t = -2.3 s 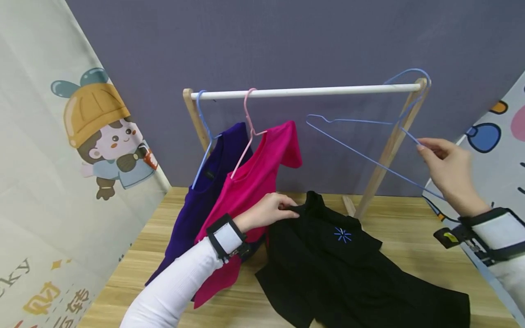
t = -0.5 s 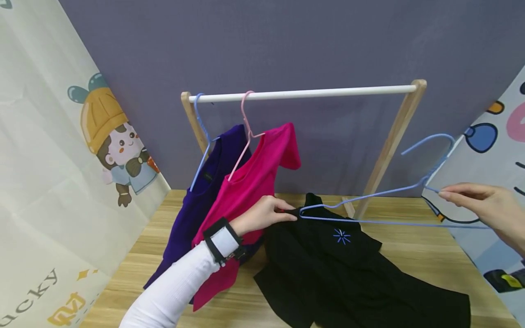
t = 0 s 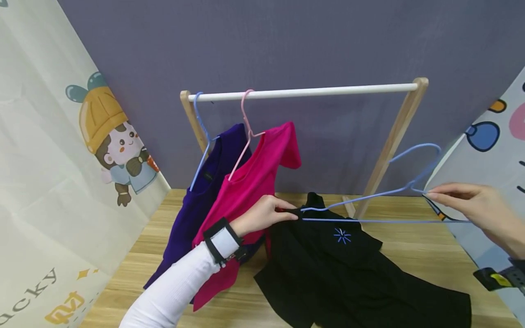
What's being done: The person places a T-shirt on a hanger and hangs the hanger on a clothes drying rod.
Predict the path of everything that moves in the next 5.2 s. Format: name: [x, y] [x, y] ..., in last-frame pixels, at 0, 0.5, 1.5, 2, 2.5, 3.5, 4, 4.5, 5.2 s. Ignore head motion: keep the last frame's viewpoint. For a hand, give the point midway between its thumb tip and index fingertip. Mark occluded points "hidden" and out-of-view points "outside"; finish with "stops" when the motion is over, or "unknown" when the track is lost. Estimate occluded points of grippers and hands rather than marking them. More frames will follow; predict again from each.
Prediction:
black T-shirt: [345, 271] [345, 272] [353, 259] [352, 259] [352, 255] [349, 256] stops
light blue wire hanger: [406, 200] [376, 202] [339, 200] [329, 200] [321, 193] [321, 196] [320, 197] [312, 198] [310, 199]
left hand: [301, 217] [305, 219] [329, 204] [328, 197] [319, 189] [319, 195] [318, 196] [311, 197] [309, 198]
right hand: [436, 192] [404, 194] [361, 193] [350, 192] [370, 193] [348, 198] [351, 206] [371, 209] [408, 200]

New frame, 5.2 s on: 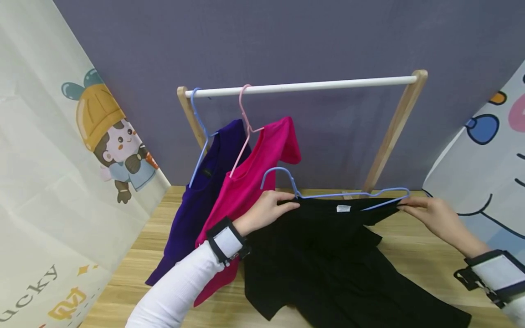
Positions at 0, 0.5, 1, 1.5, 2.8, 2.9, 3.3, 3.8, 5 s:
black T-shirt: [338, 264] [336, 264] [337, 268] [336, 275] [333, 291] [333, 291] [334, 287] [353, 282] [374, 215]
light blue wire hanger: [301, 204] [297, 206] [302, 214] [308, 221] [331, 249] [332, 247] [339, 229] [353, 218] [395, 121]
left hand: [301, 203] [297, 206] [303, 214] [308, 220] [301, 237] [301, 234] [297, 219] [282, 202] [295, 221]
right hand: [405, 208] [419, 197] [392, 199] [353, 216] [400, 286] [403, 289] [417, 282] [434, 272] [450, 171]

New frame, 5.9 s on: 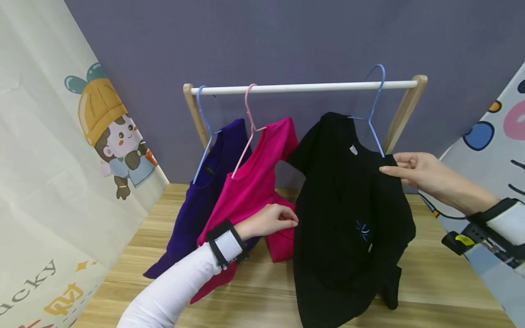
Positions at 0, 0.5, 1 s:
light blue wire hanger: [367, 133] [361, 141] [362, 144]
right hand: [401, 171] [397, 178] [389, 182]

